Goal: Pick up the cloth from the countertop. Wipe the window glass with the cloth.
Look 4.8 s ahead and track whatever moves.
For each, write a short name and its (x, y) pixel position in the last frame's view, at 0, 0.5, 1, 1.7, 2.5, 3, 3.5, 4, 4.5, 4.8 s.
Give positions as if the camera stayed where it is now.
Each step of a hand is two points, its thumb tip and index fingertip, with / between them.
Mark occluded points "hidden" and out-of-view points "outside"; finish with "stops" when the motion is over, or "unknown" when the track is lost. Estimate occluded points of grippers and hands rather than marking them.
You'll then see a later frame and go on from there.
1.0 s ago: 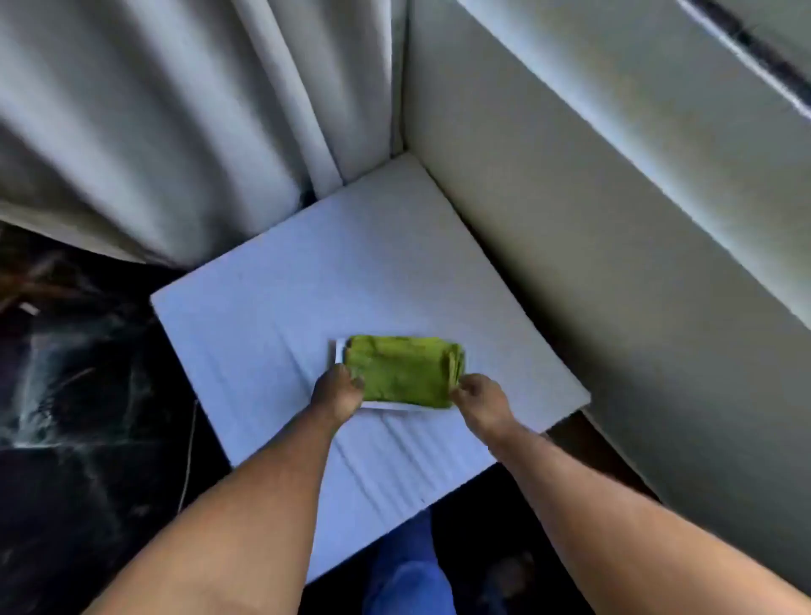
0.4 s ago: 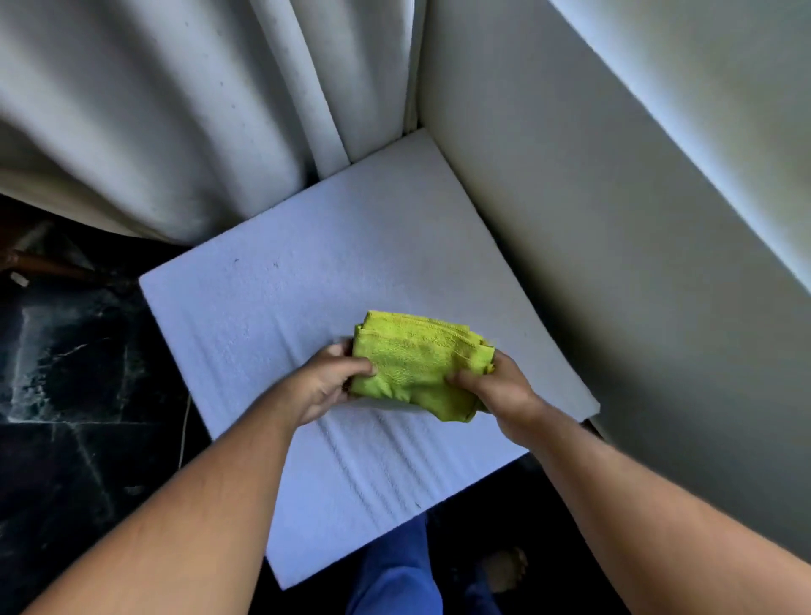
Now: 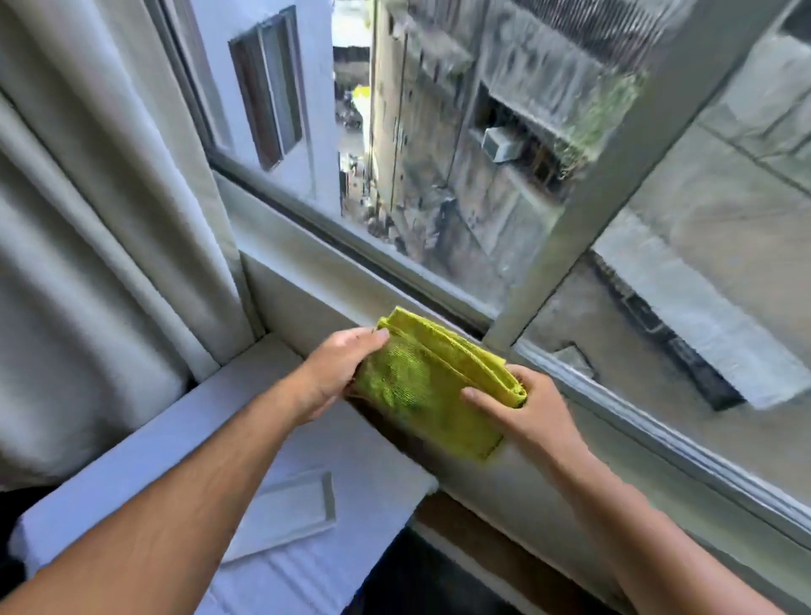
yellow-green folded cloth: (437, 382) hidden hidden hidden hidden hidden hidden hidden hidden outside

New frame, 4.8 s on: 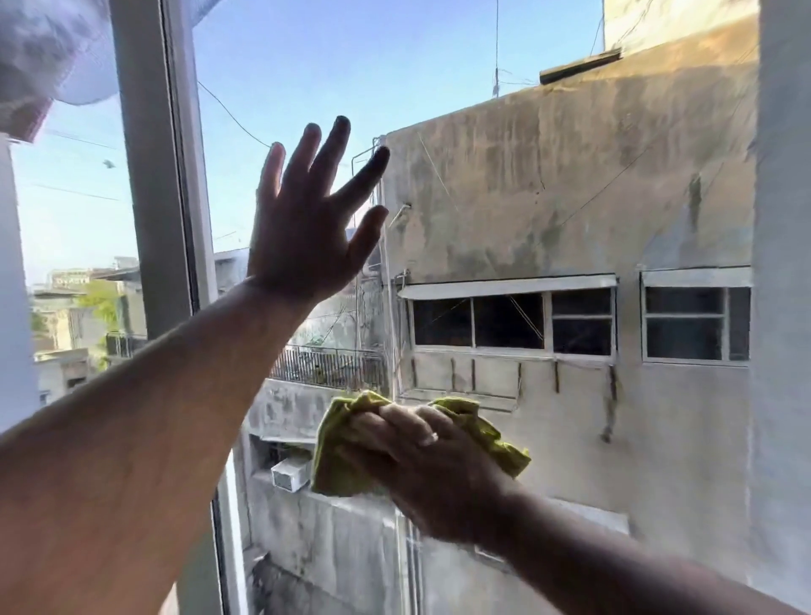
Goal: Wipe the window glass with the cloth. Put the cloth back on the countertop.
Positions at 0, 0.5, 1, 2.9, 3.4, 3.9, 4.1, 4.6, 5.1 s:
yellow-green folded cloth: (412, 449) (421, 446) (427, 370) (610, 202) (613, 270) (438, 470) (447, 476) (361, 519) outside
left hand: (378, 206)/(373, 151) (378, 206)/(374, 150) (376, 206)/(371, 152) (373, 206)/(371, 153) (349, 253)/(364, 186) (356, 324)/(356, 295) (399, 463)/(357, 431) (308, 510)/(324, 476) unknown
right hand: (381, 475)/(338, 439) (385, 482)/(346, 442) (386, 391)/(354, 346) (551, 226)/(567, 182) (588, 276)/(587, 199) (418, 506)/(377, 479) (420, 502)/(420, 480) (364, 575)/(410, 439) outside

